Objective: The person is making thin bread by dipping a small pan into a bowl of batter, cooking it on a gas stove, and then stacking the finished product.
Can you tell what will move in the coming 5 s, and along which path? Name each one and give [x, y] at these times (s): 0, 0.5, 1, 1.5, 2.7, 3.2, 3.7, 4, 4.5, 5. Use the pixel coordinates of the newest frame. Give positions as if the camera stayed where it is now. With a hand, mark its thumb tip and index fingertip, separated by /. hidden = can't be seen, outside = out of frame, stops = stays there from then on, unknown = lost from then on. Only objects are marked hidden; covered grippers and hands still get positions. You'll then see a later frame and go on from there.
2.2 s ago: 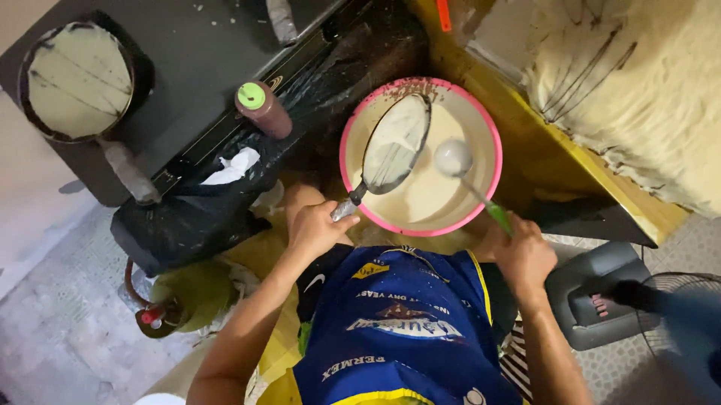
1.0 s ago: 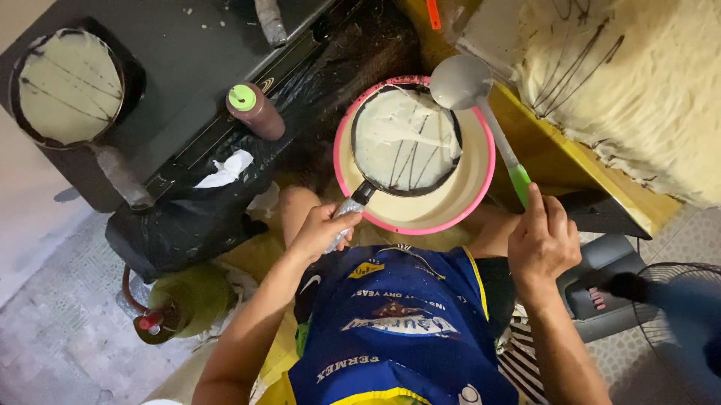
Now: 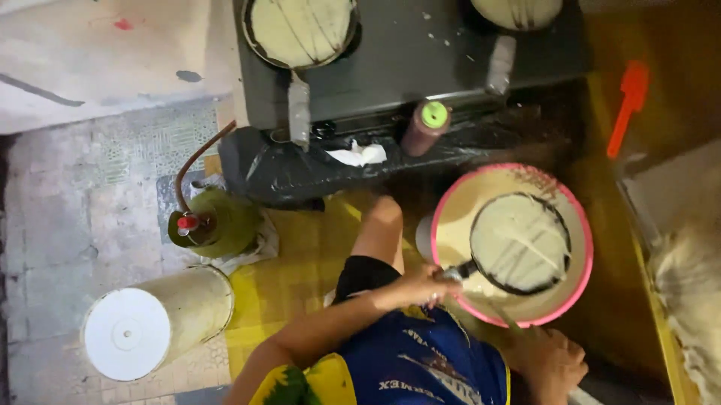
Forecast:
small black frying pan with taped handle: [519, 244] [519, 200] [294, 11] [301, 20] [295, 32] stops
small black frying pan with taped handle: [300, 25] [296, 17] outside [639, 206] [458, 87] [322, 125] [495, 250] [504, 250] [385, 138] [403, 158]
squeeze bottle of chocolate sauce with green cap: [426, 127] [426, 127] [426, 127] [426, 127] hidden [429, 124] [546, 258] [569, 287] [508, 170] hidden
left hand: [462, 286]/[452, 286] [430, 269]/[429, 275] [305, 93]/[312, 108] [278, 92]/[280, 100] [494, 258]/[482, 216] [328, 243]/[318, 250] [433, 304]/[413, 312] [444, 306]/[425, 311] [360, 251]/[357, 255] [359, 278]/[357, 267]
right hand: [503, 325]/[527, 315] [285, 80]/[278, 89] [520, 154]/[488, 125] [613, 316]/[602, 291] [492, 215]/[454, 228] [407, 126]/[445, 111] [514, 282]/[548, 264] [527, 300]/[569, 291] [481, 175]/[512, 166] [479, 266]/[492, 258]

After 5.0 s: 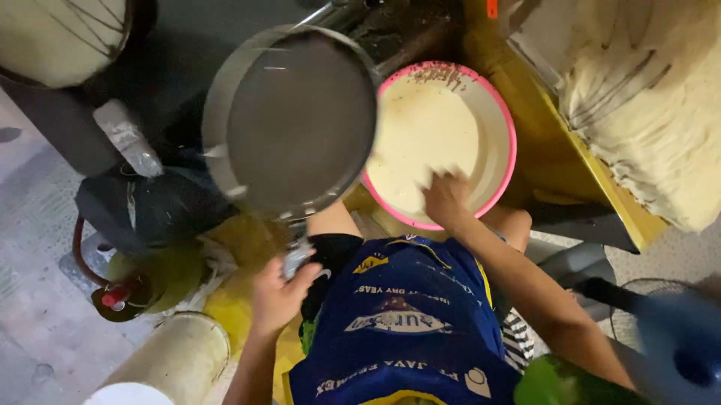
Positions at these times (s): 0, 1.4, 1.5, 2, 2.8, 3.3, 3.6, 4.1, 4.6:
small black frying pan with taped handle: [293, 121] [414, 106] [410, 104] [430, 89] [481, 148] [492, 149] [500, 153] [450, 146] [460, 132]
ladle with green handle: hidden [489, 129] [493, 115] [495, 147] [520, 135] [545, 128] [531, 131] [543, 153] [464, 215]
left hand: [313, 267]/[307, 256] [380, 167]/[370, 189] [373, 168]/[367, 190] [406, 191]/[406, 204] [421, 200]/[405, 212] [433, 222]/[425, 233] [431, 229]/[425, 240] [395, 215]/[378, 216] [384, 207]/[363, 207]
right hand: [422, 184]/[430, 170] [549, 201]/[554, 173] [549, 193]/[558, 163] [577, 228]/[568, 195] [544, 213]/[560, 186] [584, 215]/[590, 182] [576, 210]/[581, 178] [560, 222]/[578, 200] [475, 237]/[479, 239]

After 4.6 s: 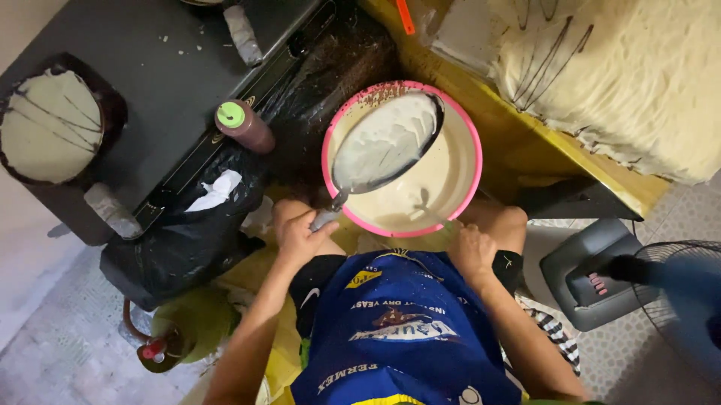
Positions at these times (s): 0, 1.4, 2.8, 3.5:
small black frying pan with taped handle: [388, 143] [421, 171] outside outside
small black frying pan with taped handle: [231, 17] [231, 17] [446, 43] outside
left hand: [339, 224]/[321, 229] [347, 219]/[328, 218] [236, 9]/[258, 29] [320, 188]/[351, 205]
right hand: [456, 237]/[461, 238] [552, 338]/[564, 342] [490, 137]/[489, 150] [592, 82]/[608, 30]

